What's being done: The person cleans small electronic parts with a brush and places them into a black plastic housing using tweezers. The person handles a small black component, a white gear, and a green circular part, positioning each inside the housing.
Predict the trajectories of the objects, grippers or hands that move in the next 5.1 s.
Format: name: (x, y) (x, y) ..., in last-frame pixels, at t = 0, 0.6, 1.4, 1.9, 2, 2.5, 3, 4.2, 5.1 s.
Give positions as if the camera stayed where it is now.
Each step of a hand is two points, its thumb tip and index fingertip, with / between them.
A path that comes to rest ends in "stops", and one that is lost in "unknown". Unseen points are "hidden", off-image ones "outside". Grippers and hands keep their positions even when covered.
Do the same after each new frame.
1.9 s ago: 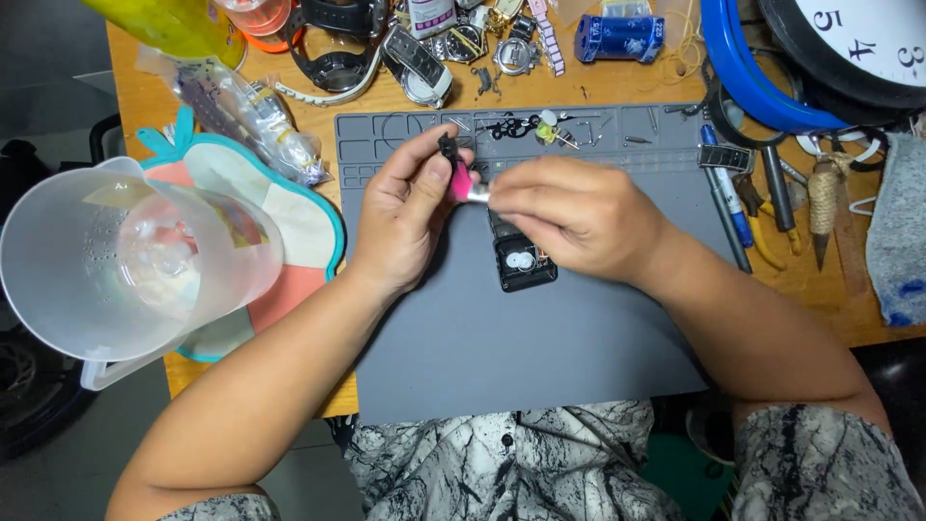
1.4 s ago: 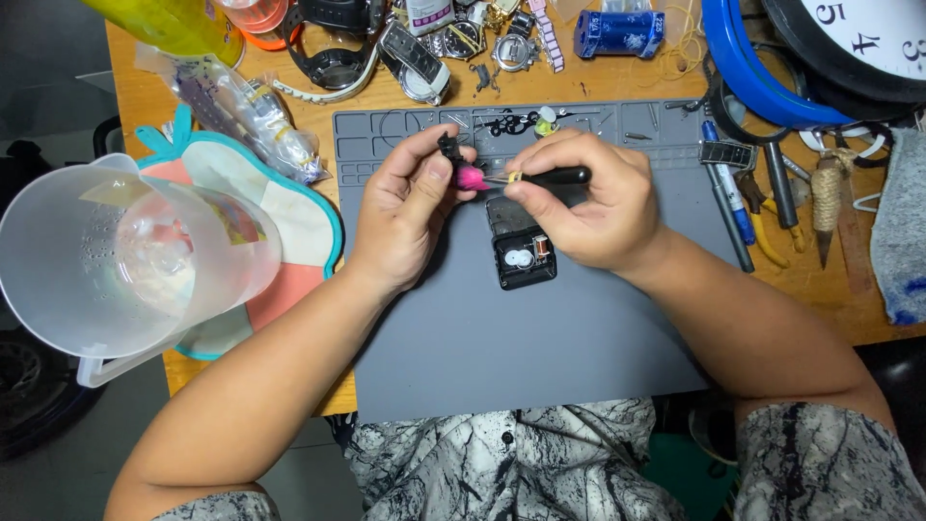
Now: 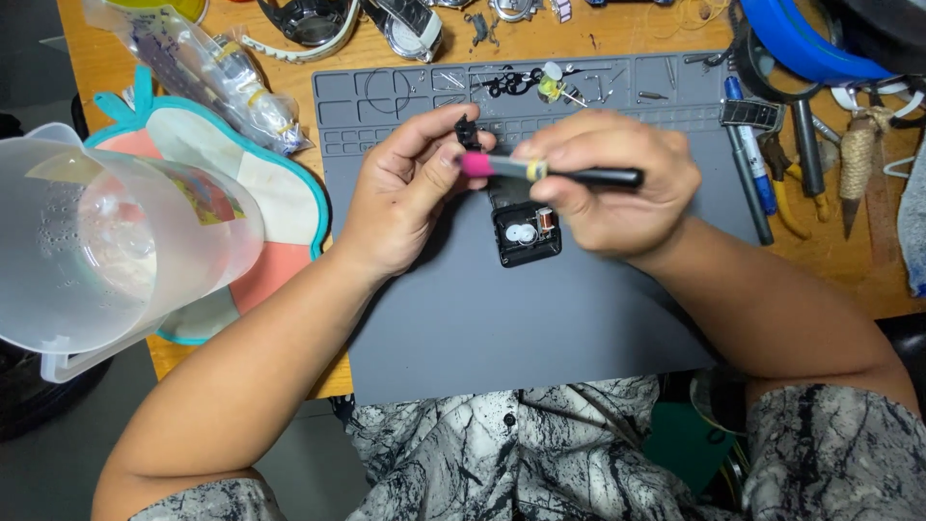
pink-bristled brush with black handle: (544, 171) (553, 158) (549, 179) (554, 144) (549, 148) (554, 138) (546, 140) hidden (641, 260)
small black plastic plate: (467, 137) (457, 135) (456, 136) (456, 129) (458, 131) (464, 138) (468, 142) hidden (569, 184)
left hand: (455, 153)/(472, 114) (445, 145)/(460, 106) (440, 142)/(452, 107) (445, 144)/(435, 143) (450, 148)/(438, 148) (458, 157)/(443, 153) (459, 159)/(449, 157) (482, 186)/(499, 172) (539, 278)/(515, 193)
right hand: (533, 190)/(552, 159) (542, 154)/(560, 144) (532, 168)/(546, 170) (544, 175)/(570, 145) (540, 176)/(564, 143) (539, 153)/(573, 130) (533, 159)/(555, 132) (598, 187)/(608, 136) (579, 212)/(575, 157)

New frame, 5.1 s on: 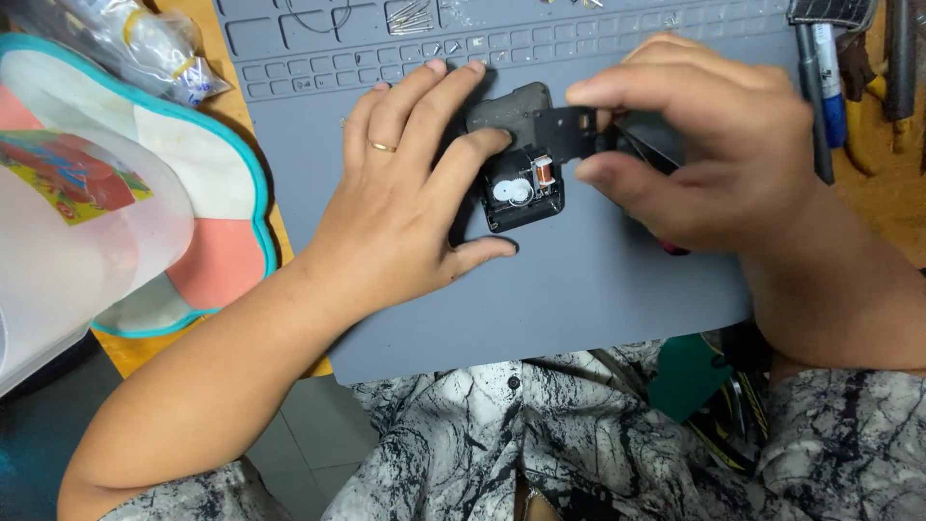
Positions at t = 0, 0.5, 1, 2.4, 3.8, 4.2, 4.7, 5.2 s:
small black plastic plate: (567, 133) (567, 146) (577, 132) (523, 166) (510, 183) (512, 188) (498, 188) (508, 193)
black clock movement housing with copper coil: (522, 190) (528, 187) (518, 151) (526, 169) (504, 171) (508, 177) (497, 184) (507, 189)
left hand: (530, 253)/(496, 143) (532, 246)/(510, 139) (506, 225)/(476, 96) (511, 239)/(495, 112) (493, 199)/(485, 165) (494, 201)/(483, 181) (498, 202)/(472, 195) (497, 211)/(488, 196)
right hand: (581, 174)/(577, 91) (589, 183)/(582, 100) (595, 164)/(599, 85) (554, 197)/(543, 157) (555, 190)/(533, 143) (553, 190)/(535, 162) (554, 195)/(513, 153) (548, 200)/(526, 161)

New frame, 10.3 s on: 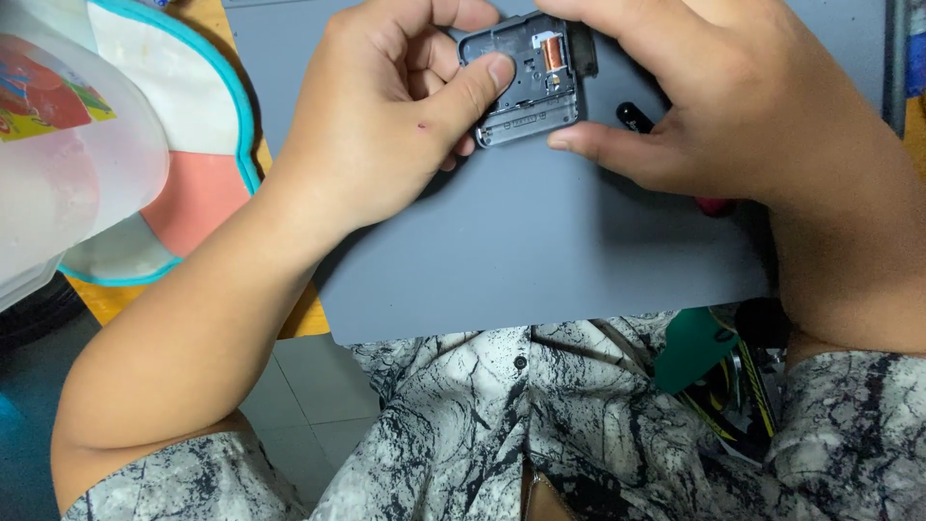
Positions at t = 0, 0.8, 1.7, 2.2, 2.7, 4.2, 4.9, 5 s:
small black plastic plate: (521, 75) (524, 80) (523, 104) (522, 113) (526, 103) (579, 126) (584, 120) (593, 108)
black clock movement housing with copper coil: (521, 80) (523, 86) (521, 101) (519, 107) (520, 97) (586, 116) (591, 109) (597, 102)
translucent gray housing cover: (579, 51) (579, 51) (579, 51) (579, 51) (579, 51) (545, 47) (541, 50) (534, 52)
left hand: (504, 61)/(491, 37) (501, 73)/(488, 33) (497, 79)/(482, 38) (514, 133)/(501, 64) (502, 117)/(505, 56) (517, 120)/(528, 72) (513, 116)/(522, 76) (509, 117)/(515, 87)

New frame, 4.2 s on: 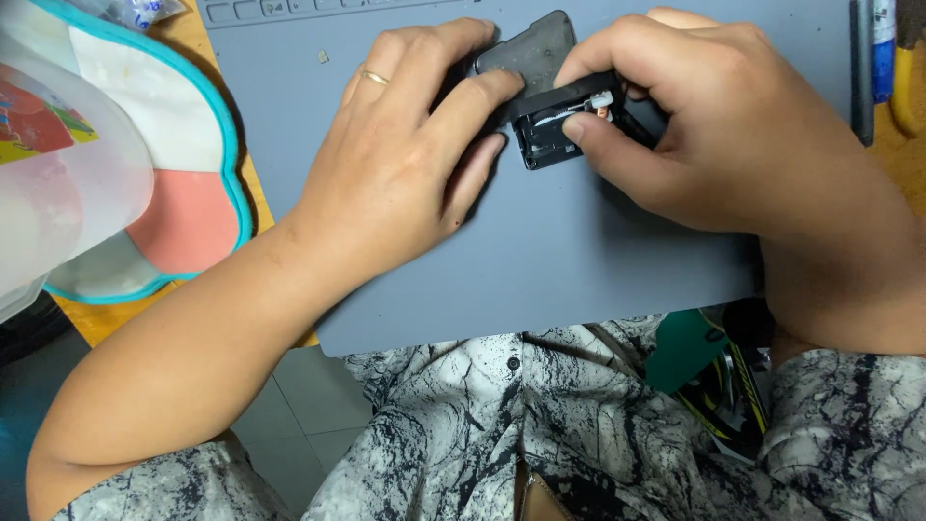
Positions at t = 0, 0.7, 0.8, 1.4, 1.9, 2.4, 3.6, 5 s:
small black plastic plate: (561, 132) (565, 126) (573, 115) (571, 98) (569, 96) (563, 102) (538, 129) (512, 121)
black clock movement housing with copper coil: (567, 122) (571, 116) (577, 109) (574, 100) (571, 99) (564, 105) (540, 134) (517, 125)
translucent gray housing cover: (527, 55) (521, 59) (515, 60) (514, 61) (514, 68) (513, 66) (529, 45) (504, 41)
left hand: (500, 125)/(509, 79) (497, 122)/(503, 83) (492, 123)/(497, 94) (491, 126)/(483, 107) (493, 123)/(485, 109) (489, 121)/(483, 108) (504, 127)/(509, 61) (453, 123)/(485, 35)
right hand: (583, 122)/(571, 88) (587, 111)/(583, 82) (605, 106)/(588, 70) (594, 89)/(581, 48) (596, 90)/(589, 57) (593, 97)/(577, 42) (575, 100)/(543, 75) (545, 94)/(536, 68)

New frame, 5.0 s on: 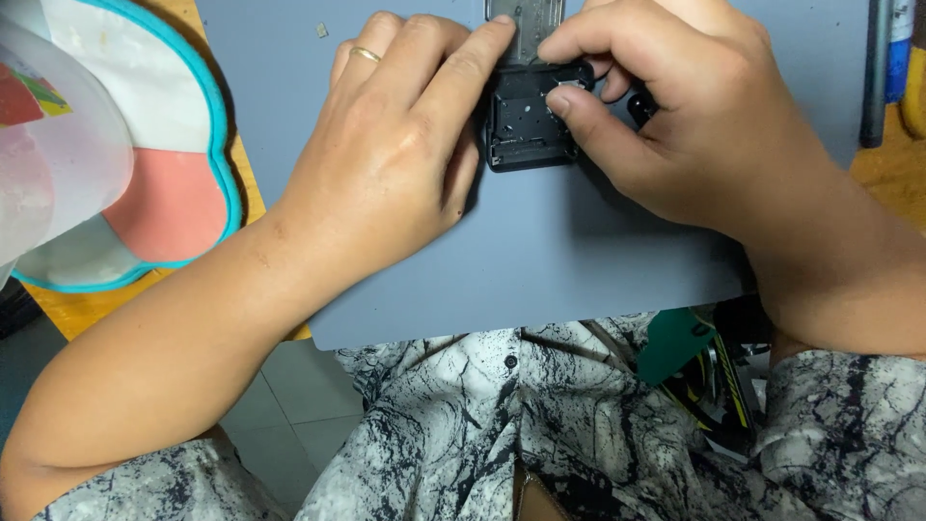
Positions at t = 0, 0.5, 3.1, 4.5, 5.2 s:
small black plastic plate: (532, 113) (546, 113) (521, 132) stops
black clock movement housing with copper coil: (538, 117) (549, 120) (522, 138) stops
small yellow-green gear: hidden hidden outside outside (460, 38)
left hand: (465, 113)/(504, 18) (451, 132)/(506, 31) (452, 97)/(486, 54) (461, 79)/(478, 29) (464, 67)/(494, 9)
right hand: (563, 85)/(556, 57) (573, 107)/(567, 49) outside outside (483, 37)/(476, 42)

